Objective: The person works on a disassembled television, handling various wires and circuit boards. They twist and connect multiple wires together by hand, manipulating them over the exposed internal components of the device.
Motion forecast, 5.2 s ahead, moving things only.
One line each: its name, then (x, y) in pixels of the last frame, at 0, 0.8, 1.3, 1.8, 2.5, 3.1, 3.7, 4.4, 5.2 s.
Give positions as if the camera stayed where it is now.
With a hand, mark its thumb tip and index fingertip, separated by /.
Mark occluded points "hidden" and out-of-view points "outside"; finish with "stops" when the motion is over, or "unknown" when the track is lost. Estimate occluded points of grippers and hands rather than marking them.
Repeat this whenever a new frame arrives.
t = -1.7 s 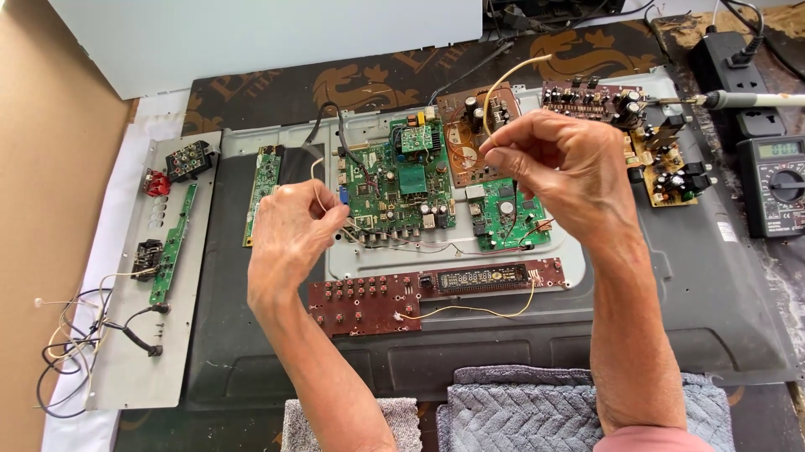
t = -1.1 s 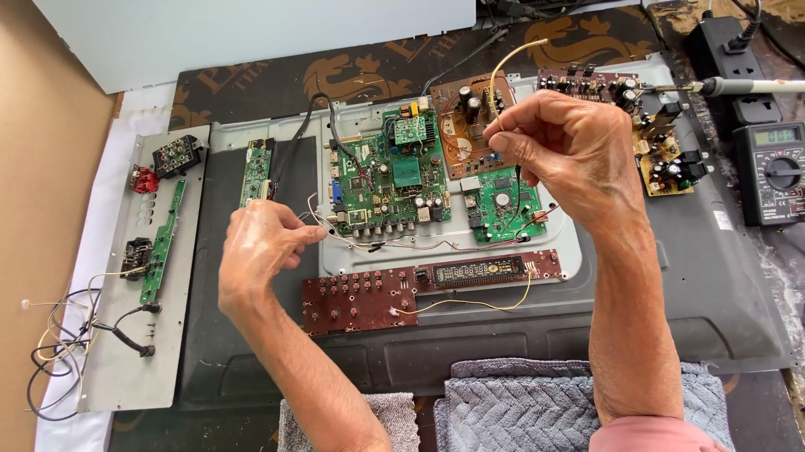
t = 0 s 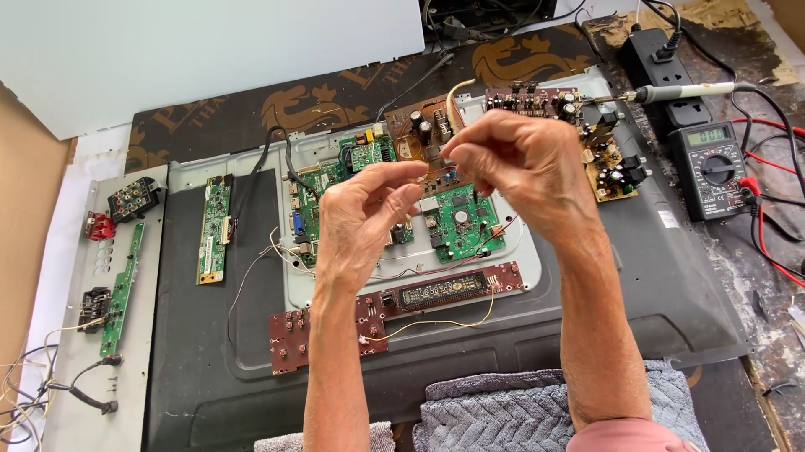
yellow wire with dark lead: (452, 119) (429, 149) (394, 149) (355, 138) (344, 139) (360, 148) (354, 159) (347, 158) (360, 157)
left hand: (423, 193)/(423, 175) (423, 170)/(427, 165) (402, 166)/(402, 168) (363, 156)/(366, 152) (349, 155)/(352, 151) (371, 167)/(368, 160) (362, 168)/(359, 165) (353, 166)/(350, 165) (370, 165)/(366, 165)
right hand: (452, 149)/(449, 151) (423, 197)/(423, 192) (464, 167)/(460, 165) (502, 130)/(497, 129) (465, 156)/(458, 151) (417, 192)/(408, 172) (402, 195)/(396, 200) (405, 198)/(397, 200) (404, 186)/(400, 195)

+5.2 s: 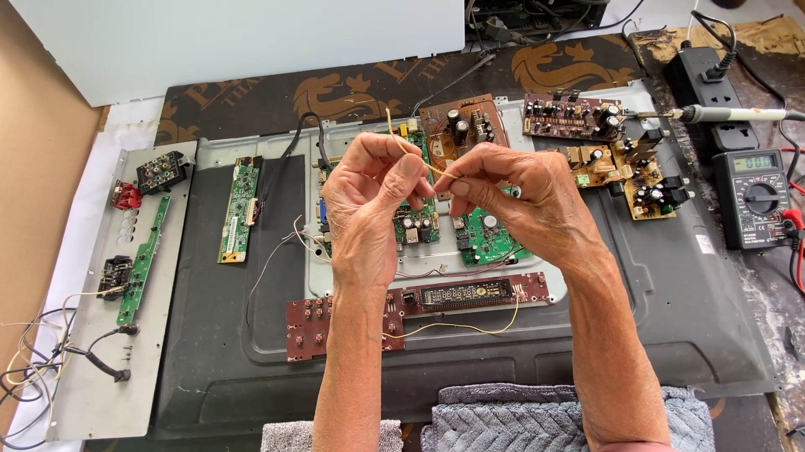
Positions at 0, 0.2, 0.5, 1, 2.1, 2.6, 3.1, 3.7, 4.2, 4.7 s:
yellow wire with dark lead: (407, 151) (407, 150) (409, 151) (402, 148) (391, 147) (402, 156) (407, 156) stops
left hand: (420, 160)/(413, 159) (416, 155)/(410, 155) (419, 155)/(412, 156) (411, 154)/(408, 151) (401, 151)/(396, 144) (403, 154)/(400, 148) (413, 156)/(411, 150) (423, 157)/(420, 152) stops
right hand: (448, 185)/(441, 193) (445, 185)/(440, 188) (447, 177)/(443, 185) (439, 186)/(437, 202) (430, 193)/(429, 192) (433, 184)/(432, 181) stops

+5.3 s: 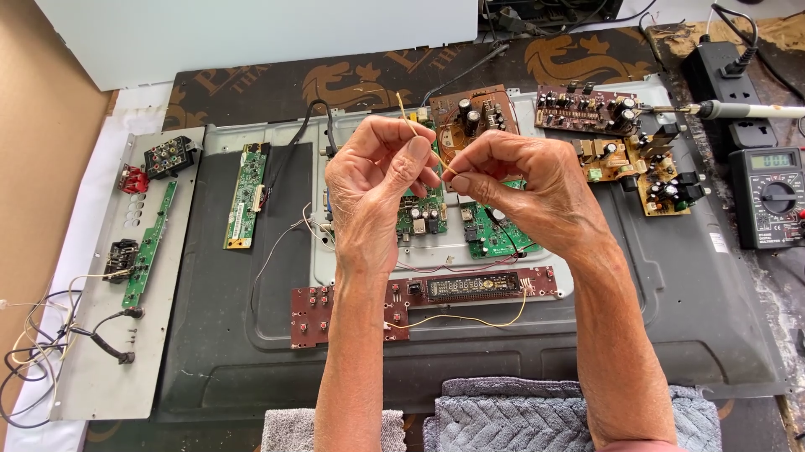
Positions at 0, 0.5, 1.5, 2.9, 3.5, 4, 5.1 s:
yellow wire with dark lead: (419, 137) (415, 135) (402, 146) (405, 201) (420, 194) (385, 159) (403, 154)
pair of white wires with black sleeves: (320, 236) (320, 236) (320, 236) hidden hidden (402, 213) (393, 178)
left hand: (429, 139)/(427, 138) (425, 138)/(424, 135) (392, 129)/(394, 127) (398, 163)/(400, 161) (391, 168)/(397, 165) (412, 215)/(398, 217) (400, 176)/(405, 182)
right hand: (446, 180)/(447, 177) (443, 180)/(444, 179) (435, 208)/(433, 207) (420, 256)/(421, 258) (422, 223)/(423, 229) (424, 211)/(431, 221) (435, 194)/(442, 202)

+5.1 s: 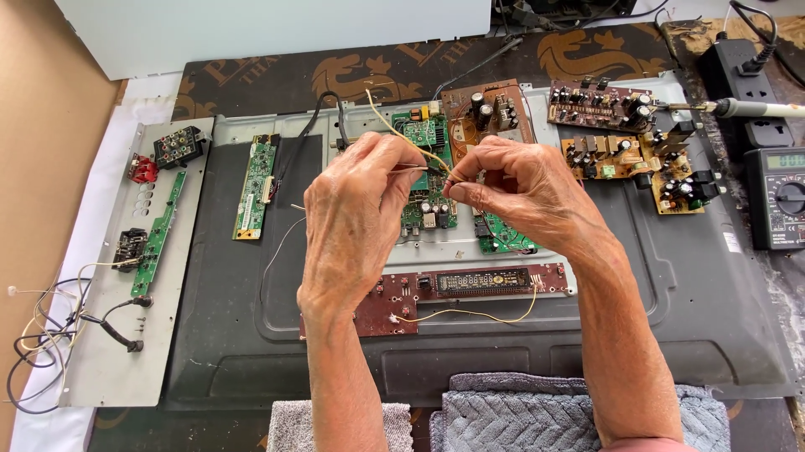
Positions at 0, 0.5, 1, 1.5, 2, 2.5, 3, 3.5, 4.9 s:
yellow wire with dark lead: (418, 147) (450, 119) (459, 113) (474, 110) (479, 105) (474, 104) (470, 96) (456, 102) (412, 93)
pair of white wires with black sleeves: (410, 169) (434, 150) (424, 149) (443, 139) (453, 126) (449, 122) (449, 121) (444, 120) (427, 108)
left hand: (415, 168)/(419, 174) (461, 175)/(450, 172) (485, 211)/(457, 209) (497, 183)/(486, 178) (509, 178)/(490, 184) (511, 185)/(491, 194) (504, 175)/(491, 182) (486, 177)/(480, 183) (466, 165)/(461, 159)
right hand: (448, 187)/(455, 196) (465, 183)/(468, 185) (471, 177)/(471, 179) (476, 173)/(478, 169) (481, 167)/(490, 165) (476, 167)/(486, 162) (498, 166)/(493, 155) (492, 208)/(491, 214) (497, 209)/(492, 214)

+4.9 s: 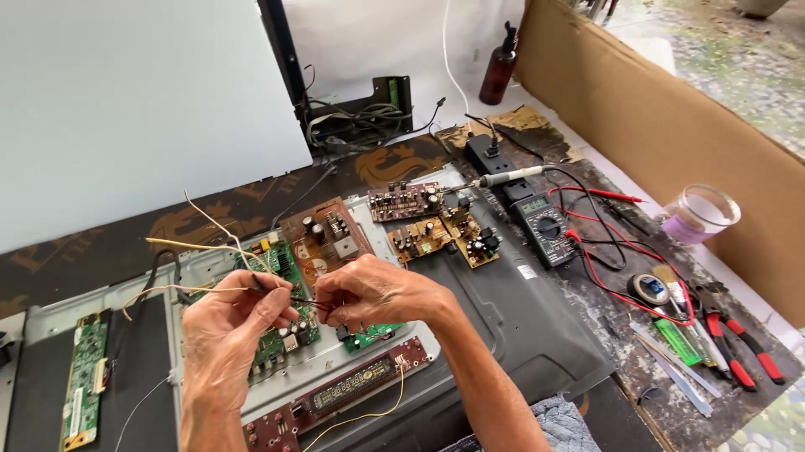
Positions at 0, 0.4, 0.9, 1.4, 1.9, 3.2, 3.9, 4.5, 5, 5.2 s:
left hand: (290, 291)/(287, 286) (281, 284)/(277, 283) (284, 285)/(280, 284) (283, 282)/(280, 284) (283, 283)/(280, 285) (287, 284)/(283, 288) (284, 285)/(281, 287) (271, 279)/(271, 284) stops
right hand: (332, 318)/(329, 323) (334, 311)/(324, 314) (336, 325)/(326, 322) (328, 311)/(323, 322) (345, 338)/(341, 325) (337, 334)/(332, 323) (341, 327)/(347, 329) (332, 327)/(339, 334) (330, 332)/(337, 336) (331, 324)/(339, 329)

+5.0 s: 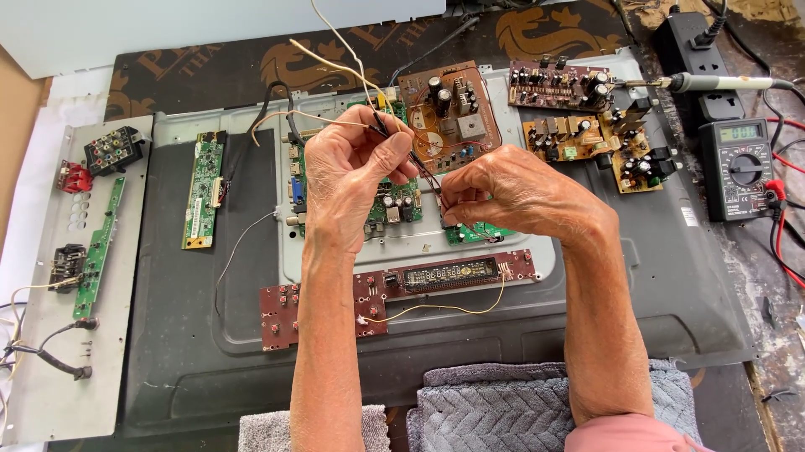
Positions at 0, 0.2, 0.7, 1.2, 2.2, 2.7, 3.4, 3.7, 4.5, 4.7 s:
yellow wire with dark lead: (356, 74) (346, 76) (347, 73) (333, 93) (341, 86) (347, 83) (328, 120) (339, 117) (354, 89) (354, 87)
pair of white wires with black sleeves: (369, 100) (367, 100) (373, 99) (375, 104) (358, 96) (362, 95) (380, 107) (387, 105) stops
left hand: (411, 133)/(407, 137) (411, 133)/(406, 135) (419, 135)/(413, 118) (411, 136)/(406, 104) (394, 121)/(406, 116) (390, 125)/(400, 111) (398, 135)/(410, 111) (403, 148)/(417, 111) (415, 138)/(420, 133) (415, 137)/(422, 134)

